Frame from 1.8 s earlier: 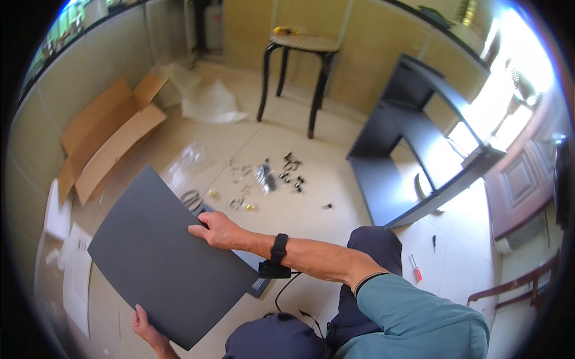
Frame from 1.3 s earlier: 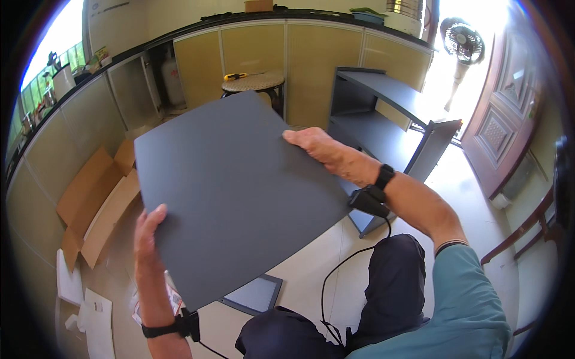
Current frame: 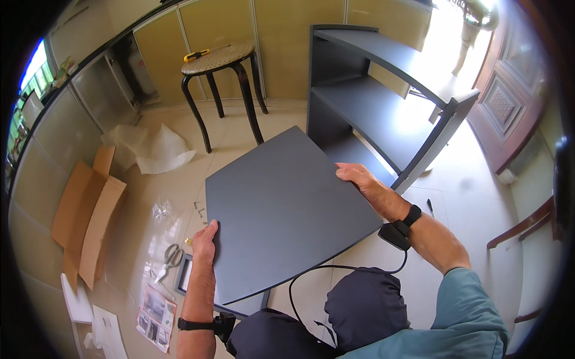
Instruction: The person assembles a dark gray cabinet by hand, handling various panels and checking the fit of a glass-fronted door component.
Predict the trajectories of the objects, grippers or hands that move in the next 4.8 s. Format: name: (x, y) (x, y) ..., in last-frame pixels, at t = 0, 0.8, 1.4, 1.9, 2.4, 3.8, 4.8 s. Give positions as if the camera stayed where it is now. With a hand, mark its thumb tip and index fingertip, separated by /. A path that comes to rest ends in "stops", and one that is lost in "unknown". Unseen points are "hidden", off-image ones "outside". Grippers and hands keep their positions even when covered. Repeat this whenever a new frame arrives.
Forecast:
dark gray framed door panel with ribbed glass: (283, 211) (300, 173) (300, 164) (308, 162) (313, 162) (314, 165) (323, 159)
left hand: (213, 220)/(220, 225) (236, 171)/(240, 180) (240, 162)/(244, 171) (240, 159)/(244, 169) (244, 156)/(245, 168) (250, 162)/(253, 172) (284, 147)/(286, 159)
right hand: (338, 171)/(326, 177) (379, 178)/(359, 163) (375, 169)/(360, 153) (390, 165)/(366, 160) (384, 178)/(362, 188) (385, 175)/(365, 192) (388, 173)/(367, 188)

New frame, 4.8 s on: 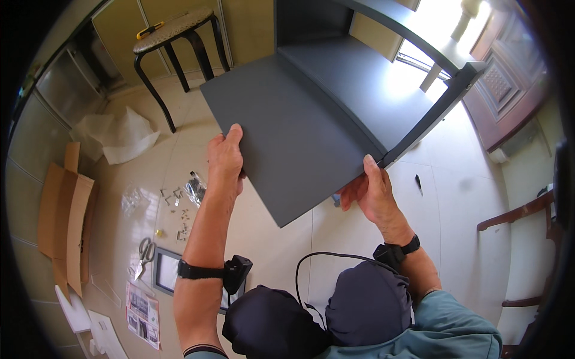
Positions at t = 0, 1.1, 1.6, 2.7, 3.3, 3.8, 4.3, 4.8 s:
dark gray framed door panel with ribbed glass: (287, 136) (319, 109) (317, 113) (298, 125) (262, 142) (166, 185) (208, 246) (184, 247)
left hand: (239, 125)/(244, 138) (312, 99)/(317, 107) (305, 97)/(311, 99) (271, 104)/(272, 109) (193, 154)/(199, 157) (124, 219)/(118, 207) (179, 296)/(182, 291) (149, 287)/(147, 286)
right hand: (372, 155)/(345, 172) (423, 185)/(404, 198) (437, 161)/(421, 163) (434, 157)/(423, 156) (415, 187)/(404, 194) (334, 199)/(325, 213) (277, 165)/(261, 192) (266, 190)/(257, 192)

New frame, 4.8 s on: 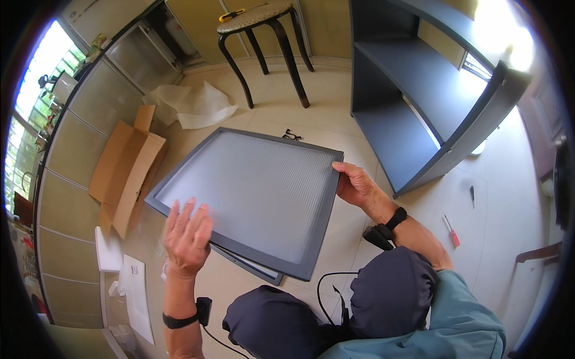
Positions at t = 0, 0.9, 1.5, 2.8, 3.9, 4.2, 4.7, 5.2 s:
dark gray framed door panel with ribbed glass: (252, 196) (313, 145) (341, 138) (346, 124) (351, 123) stops
left hand: (207, 224)/(206, 222) (260, 175)/(257, 158) (282, 150)/(284, 133) (287, 137)/(289, 120) (287, 127)/(287, 118) (283, 127)/(286, 120) (285, 125)/(289, 124) (296, 124)/(297, 121)
right hand: (334, 164)/(326, 165) (388, 174)/(377, 167) unknown

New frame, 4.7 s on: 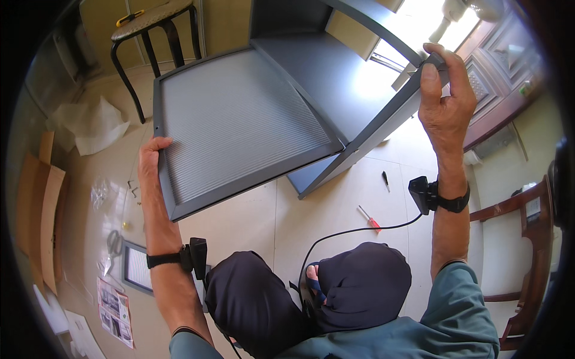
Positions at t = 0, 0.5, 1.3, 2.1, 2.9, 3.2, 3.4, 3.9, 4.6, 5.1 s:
dark gray framed door panel with ribbed glass: (241, 128) (240, 128) (288, 105) (292, 109) (288, 64) (306, 89) (315, 101) (283, 107) (304, 110) (310, 110)
left hand: (168, 144)/(174, 142) (179, 141)/(181, 138) (279, 85)/(284, 89) (291, 85)/(289, 88) (337, 105)/(330, 96) (234, 82)/(235, 78) (131, 91)/(145, 73) (118, 84)/(131, 72) (109, 89)/(126, 81) (124, 90)/(138, 89)
right hand: (425, 69)/(429, 52) (422, 64)/(427, 48) (425, 68)/(430, 50) (427, 70)/(433, 52) (374, 57)/(391, 28) (418, 161)/(432, 139) (392, 166)/(388, 160) (335, 114)/(314, 116) (328, 73)/(323, 66) (330, 76)/(326, 71)

